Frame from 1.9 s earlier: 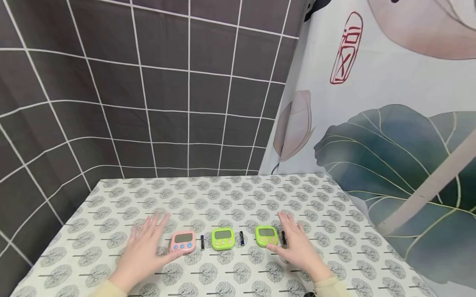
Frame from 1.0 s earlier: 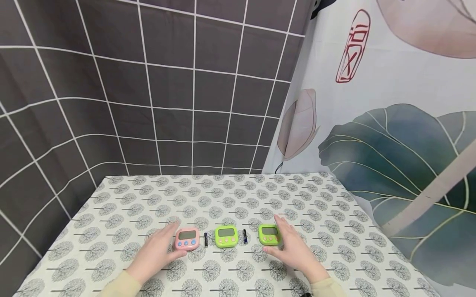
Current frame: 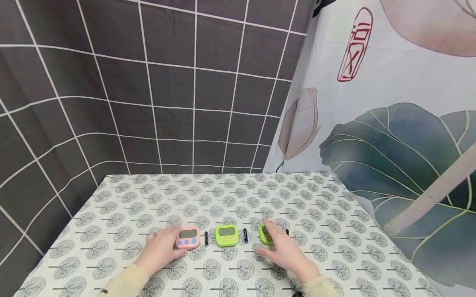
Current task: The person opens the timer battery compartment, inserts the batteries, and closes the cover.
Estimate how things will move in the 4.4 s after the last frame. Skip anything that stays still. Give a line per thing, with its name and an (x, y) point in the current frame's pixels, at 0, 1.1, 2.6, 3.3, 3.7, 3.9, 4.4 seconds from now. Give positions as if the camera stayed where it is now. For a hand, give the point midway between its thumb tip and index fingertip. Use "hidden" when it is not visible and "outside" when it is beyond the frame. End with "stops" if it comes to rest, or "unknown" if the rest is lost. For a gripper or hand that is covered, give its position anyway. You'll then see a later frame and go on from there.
right hand: (263, 234) (248, 236) unknown

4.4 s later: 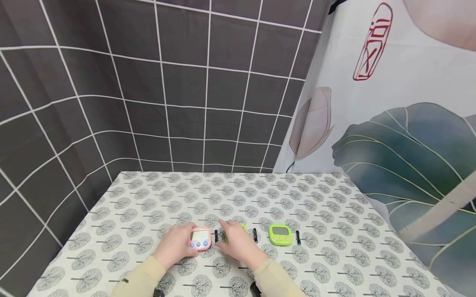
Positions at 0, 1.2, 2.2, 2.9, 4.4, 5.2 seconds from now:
pink digital timer: (200, 238) (203, 229) (204, 233) (204, 234) (205, 234) (207, 231)
left hand: (200, 244) (202, 230) (204, 236) (205, 237) (203, 232) (204, 231)
right hand: (220, 233) (210, 228) (210, 231) (210, 236) (207, 232) (213, 233)

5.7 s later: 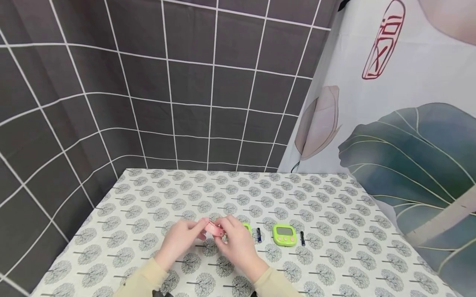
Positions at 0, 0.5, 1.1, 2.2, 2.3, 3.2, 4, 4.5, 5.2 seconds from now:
pink battery cover: hidden hidden hidden (218, 230) (218, 230) (220, 233) (221, 231) (220, 235) (219, 248)
right hand: (217, 232) (217, 233) (214, 236) (219, 229) (218, 229) (216, 238) (219, 232) (222, 231) (219, 244)

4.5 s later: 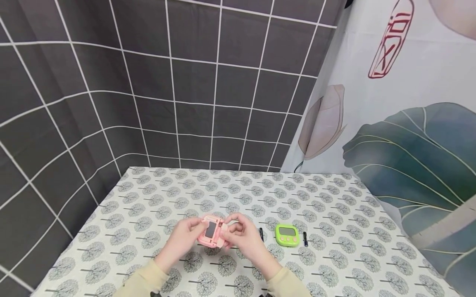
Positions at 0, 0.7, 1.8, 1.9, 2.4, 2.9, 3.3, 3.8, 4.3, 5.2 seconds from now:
pink battery cover: (222, 234) (221, 248) (221, 276) stops
right hand: (224, 231) (221, 243) (221, 273) (221, 272) (223, 274) (224, 258) (225, 238) (223, 235) (222, 238) (225, 241)

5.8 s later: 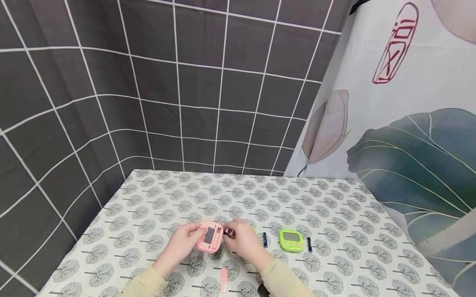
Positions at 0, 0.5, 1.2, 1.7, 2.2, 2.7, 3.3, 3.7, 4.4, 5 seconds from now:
black AAA battery: (228, 233) (227, 226) (228, 229) (222, 234) (220, 238) (218, 239) (220, 240) stops
right hand: (225, 235) (226, 228) (226, 231) (222, 237) (219, 240) (217, 243) (218, 239) (220, 241) stops

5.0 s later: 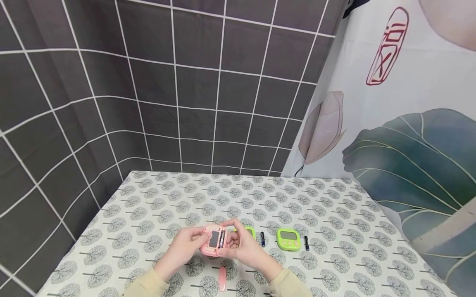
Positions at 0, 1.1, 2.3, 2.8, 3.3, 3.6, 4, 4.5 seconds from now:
pink battery cover: (222, 279) (222, 279) (222, 279) (223, 277) (221, 275) (220, 276) (222, 262) (227, 246)
right hand: (221, 241) (224, 237) (222, 279) (224, 282) (221, 281) (219, 277) (222, 262) (231, 243)

